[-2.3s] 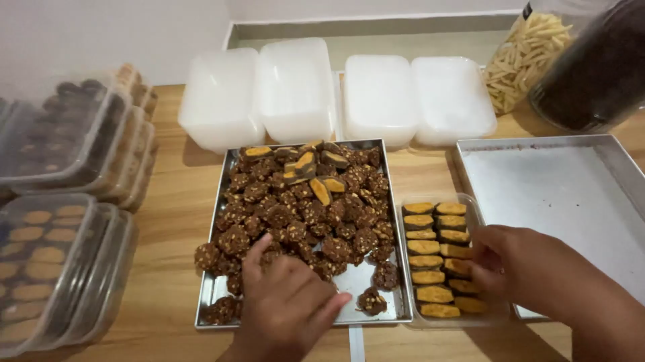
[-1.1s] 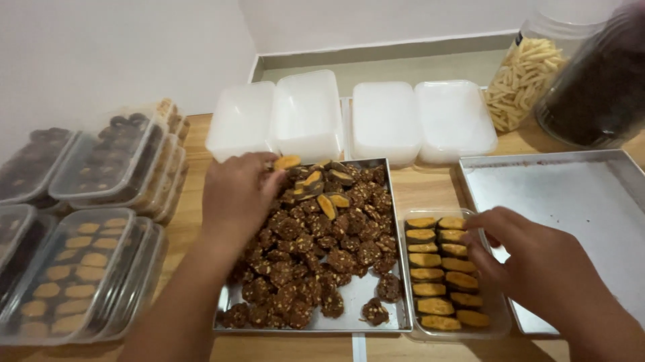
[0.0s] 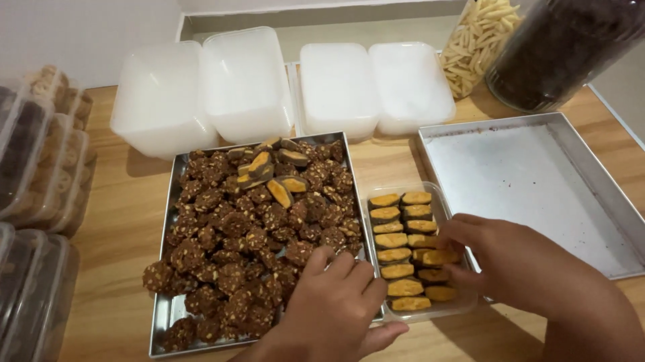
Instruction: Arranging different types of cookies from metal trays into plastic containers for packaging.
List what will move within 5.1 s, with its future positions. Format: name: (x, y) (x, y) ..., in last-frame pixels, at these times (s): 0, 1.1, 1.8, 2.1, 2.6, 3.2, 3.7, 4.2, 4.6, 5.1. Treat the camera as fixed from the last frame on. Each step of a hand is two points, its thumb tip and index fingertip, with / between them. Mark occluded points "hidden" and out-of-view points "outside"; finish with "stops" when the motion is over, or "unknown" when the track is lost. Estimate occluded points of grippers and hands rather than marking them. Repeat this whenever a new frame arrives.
chocolate-edged orange cookie: (440, 257) (427, 254) stops
chocolate-edged orange cookie: (259, 162) (259, 162) (259, 162) (260, 160) (308, 179) hidden hidden (403, 288) stops
left hand: (405, 325)/(373, 293) (372, 268)/(350, 248) (266, 177)/(234, 171) (264, 176)/(241, 169) (296, 194)/(282, 176) (448, 299)/(429, 302) (434, 295)/(424, 281) (349, 217)/(311, 248) (299, 189)/(293, 185) (140, 164)/(135, 166)
right hand: (446, 269)/(447, 257) (439, 265)/(455, 265) (434, 247)/(452, 247) (431, 245)/(448, 244) (439, 224)/(438, 210) (451, 198)/(454, 202) (457, 196)/(461, 204) (430, 222)/(464, 238) (441, 210)/(437, 205) (447, 200)/(427, 178)

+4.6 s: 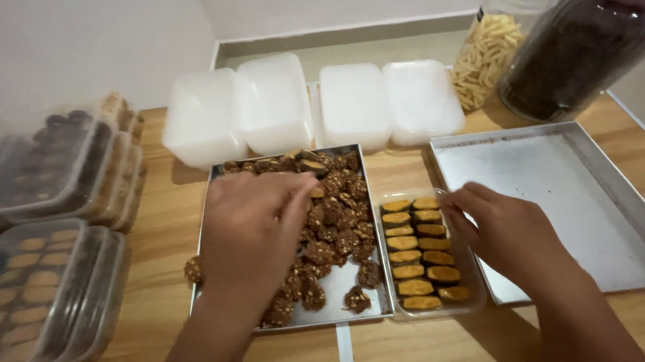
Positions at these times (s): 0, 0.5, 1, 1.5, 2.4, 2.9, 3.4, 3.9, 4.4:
chocolate-edged orange cookie: hidden hidden hidden hidden (398, 229) (442, 228) (447, 222) (446, 225) (448, 228)
left hand: (315, 187)/(310, 183) (196, 162)/(191, 165) (251, 170)/(248, 170) (247, 173)/(259, 168) (390, 240)/(391, 231) (382, 232)/(373, 205) (377, 232)/(366, 210) (343, 208)/(333, 189) (336, 204)/(327, 187)
right hand: (450, 212)/(446, 207) (456, 203)/(437, 183) (445, 196)/(435, 183) (440, 201)/(433, 186) (399, 244)/(405, 227) (441, 239)/(443, 235) (447, 231)/(438, 216) (460, 233)/(448, 232) (459, 250)/(447, 226)

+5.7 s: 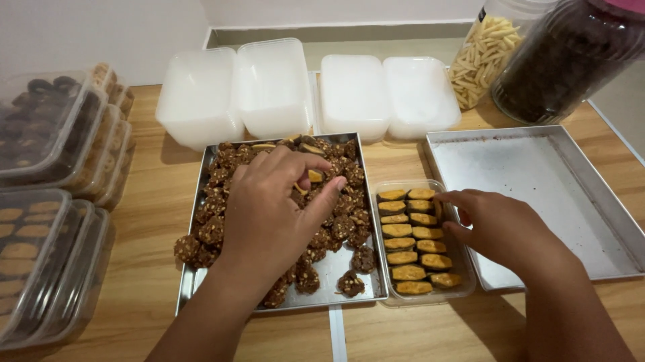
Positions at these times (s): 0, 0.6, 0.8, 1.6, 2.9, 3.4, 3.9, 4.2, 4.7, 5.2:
chocolate-edged orange cookie: (279, 164) (279, 164) (279, 164) (277, 166) (449, 220) (452, 239) (452, 250) stops
left hand: (340, 183)/(327, 172) (297, 158)/(287, 145) (279, 165)/(268, 144) (273, 179)/(264, 169) (410, 305)/(389, 260) (404, 307)/(384, 269) stops
right hand: (451, 226)/(437, 200) (457, 221)/(440, 220) (453, 215)/(442, 215) (452, 202)/(447, 192) (447, 225)/(436, 208) (451, 242)/(449, 243) (466, 266)/(453, 243) (464, 263)/(452, 247) (459, 254)/(443, 247) (449, 234)/(474, 256)

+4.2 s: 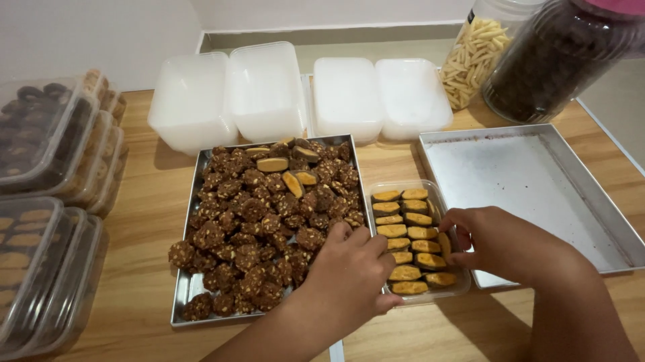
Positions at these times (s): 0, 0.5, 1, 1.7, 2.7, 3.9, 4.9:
chocolate-edged orange cookie: (272, 164) (272, 164) (272, 164) (272, 164) (279, 166) (428, 229) (431, 223)
left hand: (401, 304)/(379, 270) (401, 304)/(379, 270) (402, 304)/(380, 268) (266, 169)/(258, 157) (269, 173)/(266, 169) (341, 189)/(328, 158) (263, 207)/(294, 169)
right hand: (459, 260)/(447, 246) (454, 252)/(438, 245) (443, 233)/(468, 254) (443, 209)/(448, 216) (445, 195)/(449, 197) (434, 239)/(427, 230) (432, 226)/(430, 226)

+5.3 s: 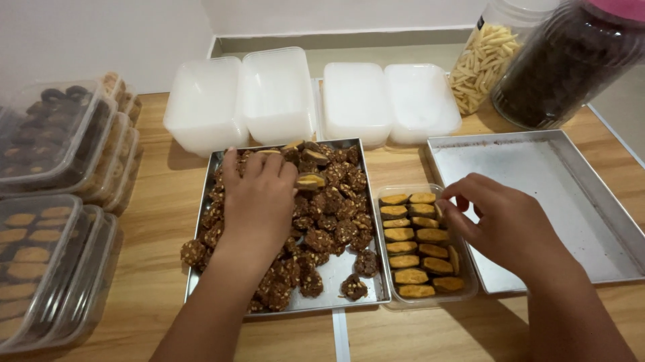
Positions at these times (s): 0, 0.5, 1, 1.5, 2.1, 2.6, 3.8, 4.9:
chocolate-edged orange cookie: (309, 182) (399, 212) (428, 193) (422, 196) (422, 197) (422, 198) (423, 198) hidden
chocolate-edged orange cookie: (313, 181) (313, 181) (313, 181) (313, 181) (313, 181) (314, 181) (361, 188) (400, 197)
left hand: (280, 192)/(291, 176) (387, 227)/(386, 210) (391, 224)/(377, 176) (387, 223)/(375, 178) (310, 179)/(304, 160) (305, 190)/(303, 172) (347, 203)/(349, 192) (376, 213)/(368, 185)
right hand: (446, 208)/(446, 207) (421, 230)/(415, 204) (440, 204)/(434, 186) (436, 203)/(432, 191) (441, 207)/(427, 201) (442, 200)/(430, 193) (431, 198)/(420, 184) (408, 205)/(407, 193)

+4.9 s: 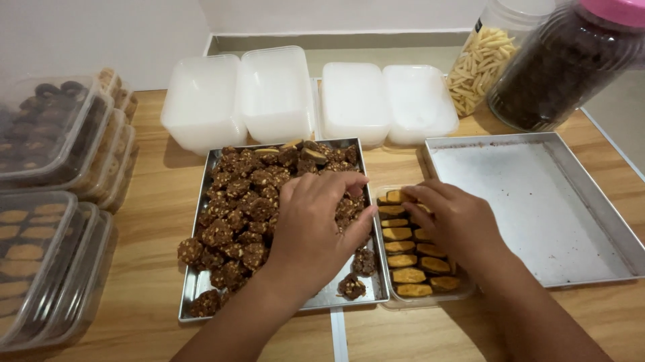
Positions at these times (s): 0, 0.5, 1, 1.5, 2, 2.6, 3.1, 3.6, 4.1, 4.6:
chocolate-coated orange cookie: (313, 155) (313, 155) (313, 155) (313, 155) (313, 155) (336, 185) (357, 215) (361, 232) stops
chocolate-edged orange cookie: (293, 144) (293, 144) (293, 144) (293, 144) (293, 144) (293, 144) (293, 144) (293, 144) (305, 145) (329, 190)
left hand: (376, 210)/(368, 184) (360, 200)/(353, 173) (295, 165)/(292, 151) (304, 161)/(309, 146) (298, 157)/(302, 144) (317, 166)/(316, 150) (365, 221)/(352, 213) (290, 144)/(285, 139) (321, 150)/(294, 147) (331, 198)/(324, 189)
right hand: (406, 204)/(405, 192) (413, 214)/(395, 200) (414, 210)/(397, 202) (421, 207)/(407, 199) (419, 205)/(406, 197) stops

